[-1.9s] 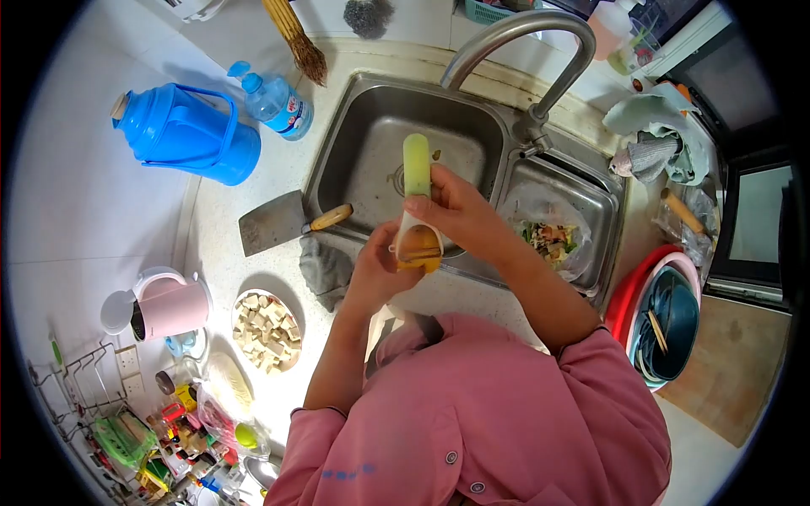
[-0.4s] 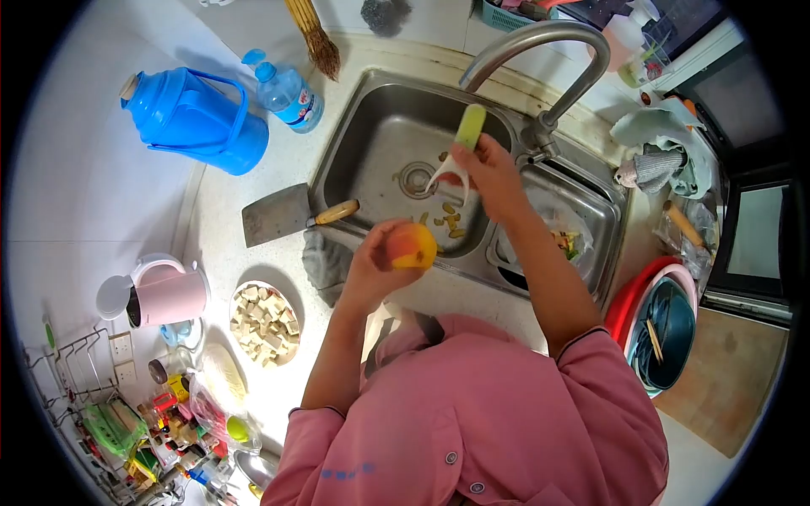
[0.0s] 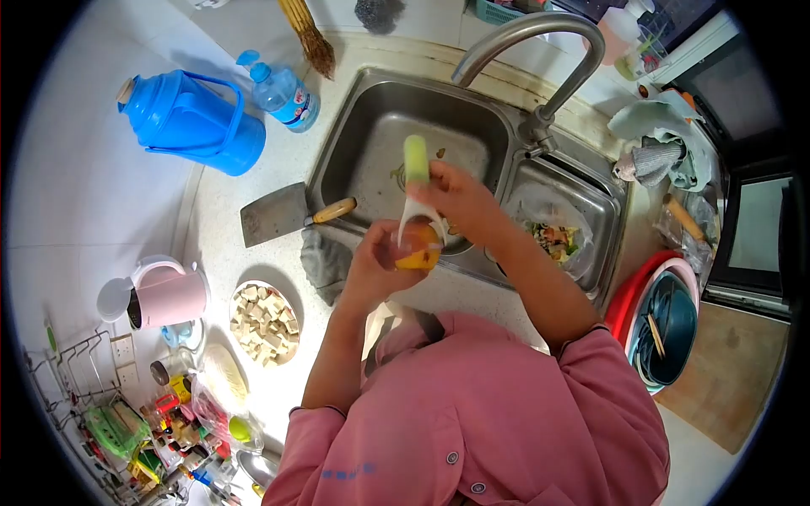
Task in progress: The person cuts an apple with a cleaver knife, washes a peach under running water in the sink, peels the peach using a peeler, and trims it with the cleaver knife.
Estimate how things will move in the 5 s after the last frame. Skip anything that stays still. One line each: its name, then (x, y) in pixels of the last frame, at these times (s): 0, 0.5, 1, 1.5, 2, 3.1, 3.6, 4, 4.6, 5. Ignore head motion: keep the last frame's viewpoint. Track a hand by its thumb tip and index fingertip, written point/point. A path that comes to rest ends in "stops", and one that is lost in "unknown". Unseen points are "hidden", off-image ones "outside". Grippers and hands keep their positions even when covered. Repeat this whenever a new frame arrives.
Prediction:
green and white peeler: (418, 194) (467, 145) (436, 178) (447, 173) (453, 166) (459, 154) (427, 196) (472, 159) (424, 199) (474, 154)
right hand: (410, 190)/(410, 183) (458, 146)/(474, 141) (430, 173)/(430, 163) (441, 169)/(440, 160) (449, 158)/(449, 155) (449, 159)/(458, 154) (420, 196)/(419, 188) (463, 162)/(476, 158) (421, 191)/(416, 186) (460, 157)/(469, 154)

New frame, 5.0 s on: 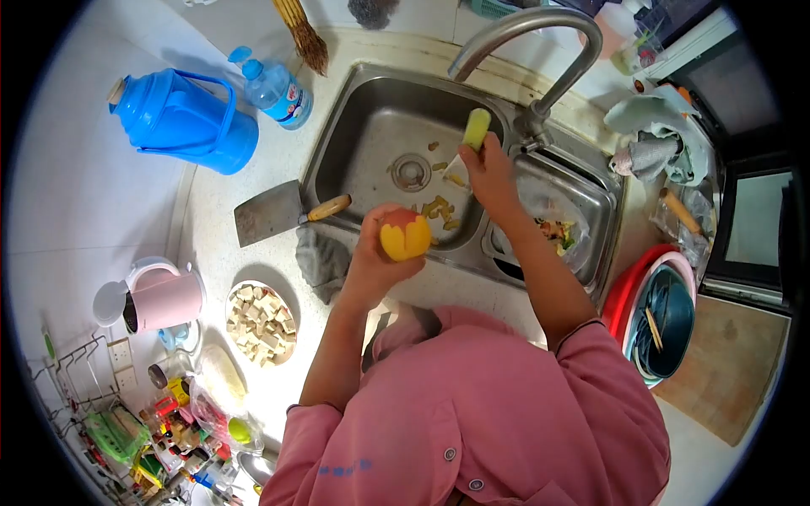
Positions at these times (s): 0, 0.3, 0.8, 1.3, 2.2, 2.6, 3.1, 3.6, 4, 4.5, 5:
green and white peeler: (470, 149) (421, 190) (472, 153) (417, 193) (417, 197) (474, 150) (423, 195) (476, 159) (415, 188) (469, 145) (460, 139)
left hand: (426, 263)/(405, 213) (430, 256)/(404, 213) (427, 263)/(403, 213) (428, 255)/(403, 216) (432, 255)/(407, 217) (437, 266)/(417, 222) (442, 255)/(411, 210) (429, 253)/(407, 214) (432, 247)/(405, 213) (430, 250)/(407, 210) (432, 258)/(411, 214)
right hand: (456, 152)/(465, 149) (417, 191)/(419, 184) (459, 158)/(465, 155) (409, 201)/(408, 181) (408, 210)/(411, 189) (464, 154)/(476, 147) (412, 204)/(419, 190) (465, 160)/(478, 153) (405, 194)/(411, 181) (458, 145)/(466, 139) (447, 142)/(452, 128)

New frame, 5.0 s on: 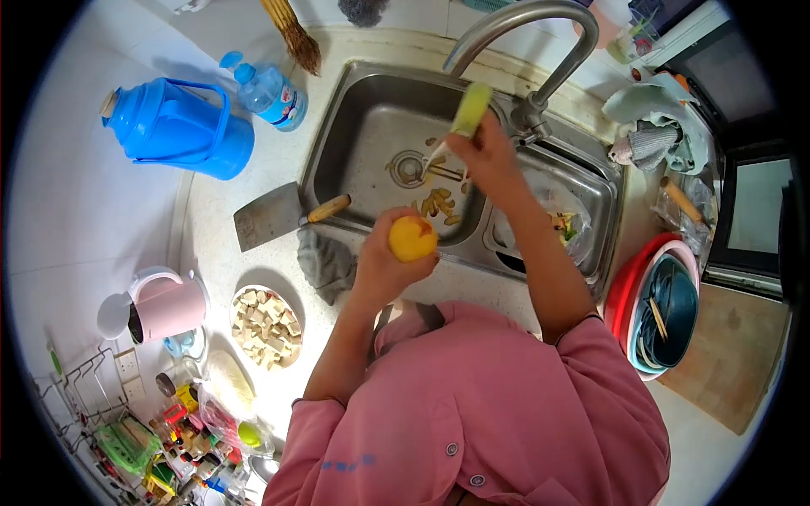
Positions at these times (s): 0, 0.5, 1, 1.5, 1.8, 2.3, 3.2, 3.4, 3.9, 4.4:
yellow and red peach: (413, 238) (413, 232) (408, 234) (410, 224) (393, 222) (396, 225) (374, 241) (339, 250) (264, 285) (258, 286)
green and white peeler: (458, 135) (435, 177) (441, 175) (427, 179) (439, 174) (439, 164) (453, 136) (437, 148) (302, 254) (310, 265)
cleaver with wooden handle: (275, 214) (275, 214) (275, 214) (275, 214) (275, 214) (275, 214) (275, 214) (275, 214) (275, 214) (292, 200)
left hand: (435, 257)/(412, 213) (432, 243)/(400, 202) (429, 241)/(396, 213) (431, 235)/(395, 198) (421, 237)/(383, 195) (419, 244)/(385, 199) (404, 249)/(366, 212) (362, 259)/(335, 225) (281, 294)/(255, 264) (282, 295)/(242, 260)
right hand: (445, 139)/(450, 124) (429, 173)/(428, 169) (446, 165)/(432, 168) (425, 172)/(421, 167) (441, 165)/(430, 171) (433, 159)/(434, 155) (453, 123)/(445, 123) (430, 165)/(441, 153) (308, 240)/(305, 225) (312, 213)/(305, 197)

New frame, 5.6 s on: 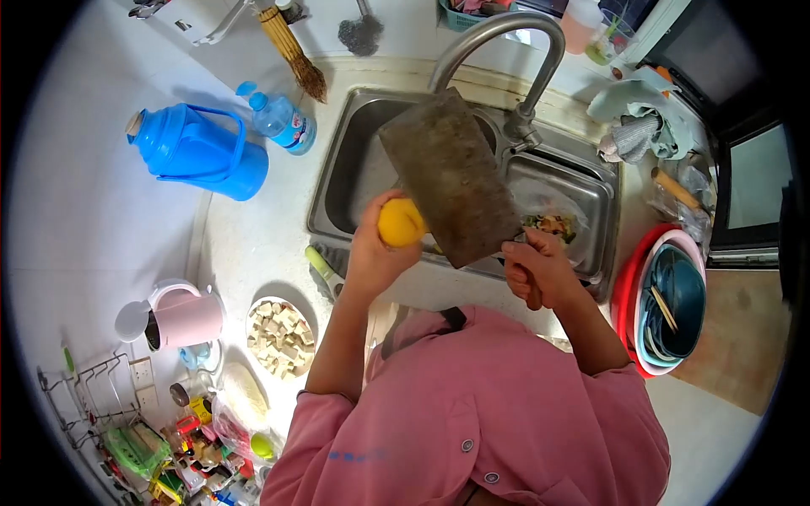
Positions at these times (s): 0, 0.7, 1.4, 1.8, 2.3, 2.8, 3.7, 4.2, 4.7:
yellow and red peach: (402, 223) (388, 223) (375, 215) (373, 209) (369, 205) (383, 207) (383, 209) (390, 230) (396, 242)
cleaver with wooden handle: (451, 181) (443, 206) (426, 187) (397, 256) (414, 247) (409, 249) (404, 236) (445, 162) (409, 154)
left hand: (418, 244)/(400, 195) (403, 240)/(383, 198) (399, 223)/(363, 192) (406, 213)/(359, 194) (372, 211)/(351, 196) (383, 212)/(368, 198) (403, 232)/(376, 202) (412, 245)/(389, 205) (400, 258)/(404, 215)
right hand: (507, 245)/(515, 256) (506, 259)/(514, 264) (506, 264)/(503, 249) (494, 289)/(480, 256) (503, 279)/(489, 250) (496, 273)/(484, 246) (489, 279)/(479, 246) (490, 230)/(496, 206) (434, 207)/(440, 176)

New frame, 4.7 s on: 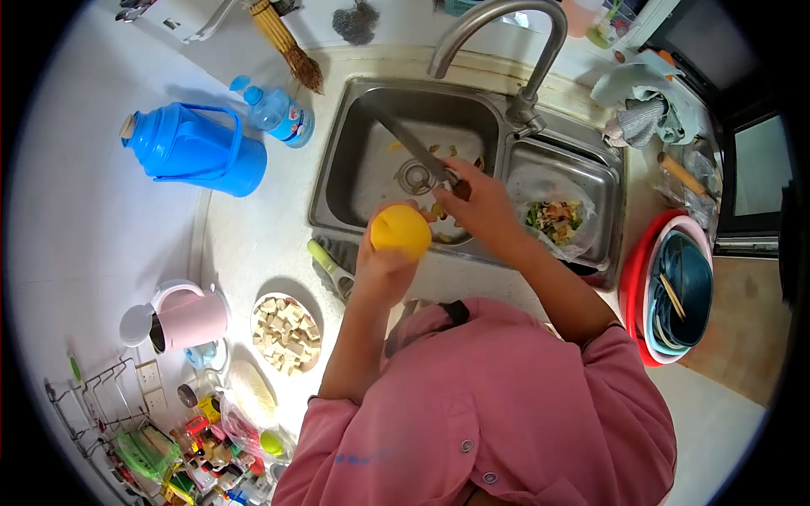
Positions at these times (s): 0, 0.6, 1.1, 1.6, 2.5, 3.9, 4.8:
yellow and red peach: (400, 234) (389, 220) (361, 165) (452, 214) (365, 216) (359, 214) (373, 218)
cleaver with wooden handle: (410, 142) (435, 172) (483, 221) (485, 172) (408, 162) (406, 190) (391, 279)
left hand: (404, 250)/(407, 205) (354, 201)/(399, 193) (322, 157)/(359, 151) (425, 190)/(453, 189) (331, 201)/(370, 187) (320, 208)/(360, 188) (355, 209)/(363, 186)
right hand: (438, 196)/(443, 164) (504, 205)/(486, 181) (554, 239)/(546, 226) (508, 245)/(502, 235) (466, 245)/(466, 245) (474, 247)/(480, 251) (493, 267)/(476, 254)

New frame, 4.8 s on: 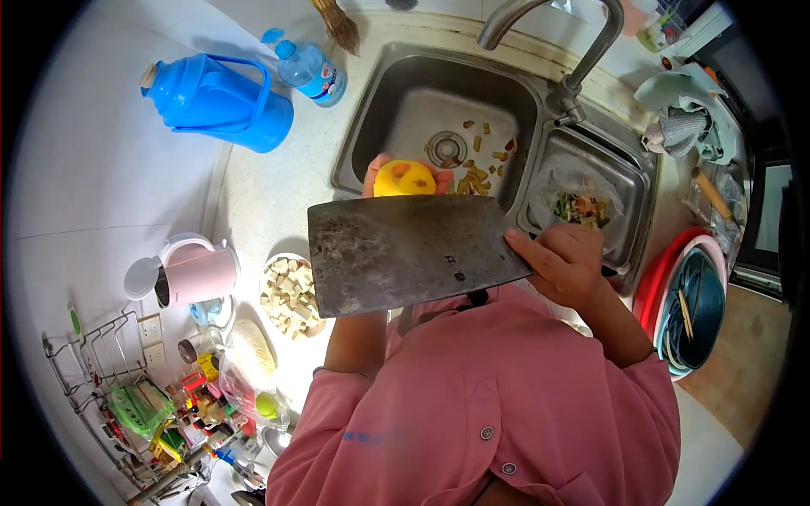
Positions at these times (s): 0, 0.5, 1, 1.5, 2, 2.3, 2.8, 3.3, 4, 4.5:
yellow and red peach: (405, 185) (410, 183) (404, 187) (428, 193) (421, 186) (432, 186) (455, 189) (439, 179) (388, 202) (402, 201)
cleaver with wooden handle: (418, 252) (450, 238) (516, 152) (504, 122) (426, 251) (470, 215) (519, 195) (566, 164) (449, 98) (441, 94)
left hand: (387, 174)/(397, 151) (387, 187)/(404, 162) (419, 205)/(402, 159) (456, 212)/(427, 164) (429, 187)/(407, 159) (431, 202)/(404, 171) (471, 199)/(469, 164) (449, 202)/(441, 149) (423, 217)/(370, 177) (427, 217)/(383, 172)
right hand: (525, 253)/(512, 237) (542, 243)/(530, 225) (553, 243)/(553, 228) (545, 237)/(542, 221) (535, 259)/(517, 241) (558, 232)/(544, 213) (586, 222)/(577, 202) (594, 245)/(594, 239) (482, 188)/(492, 197) (472, 190)/(484, 200)

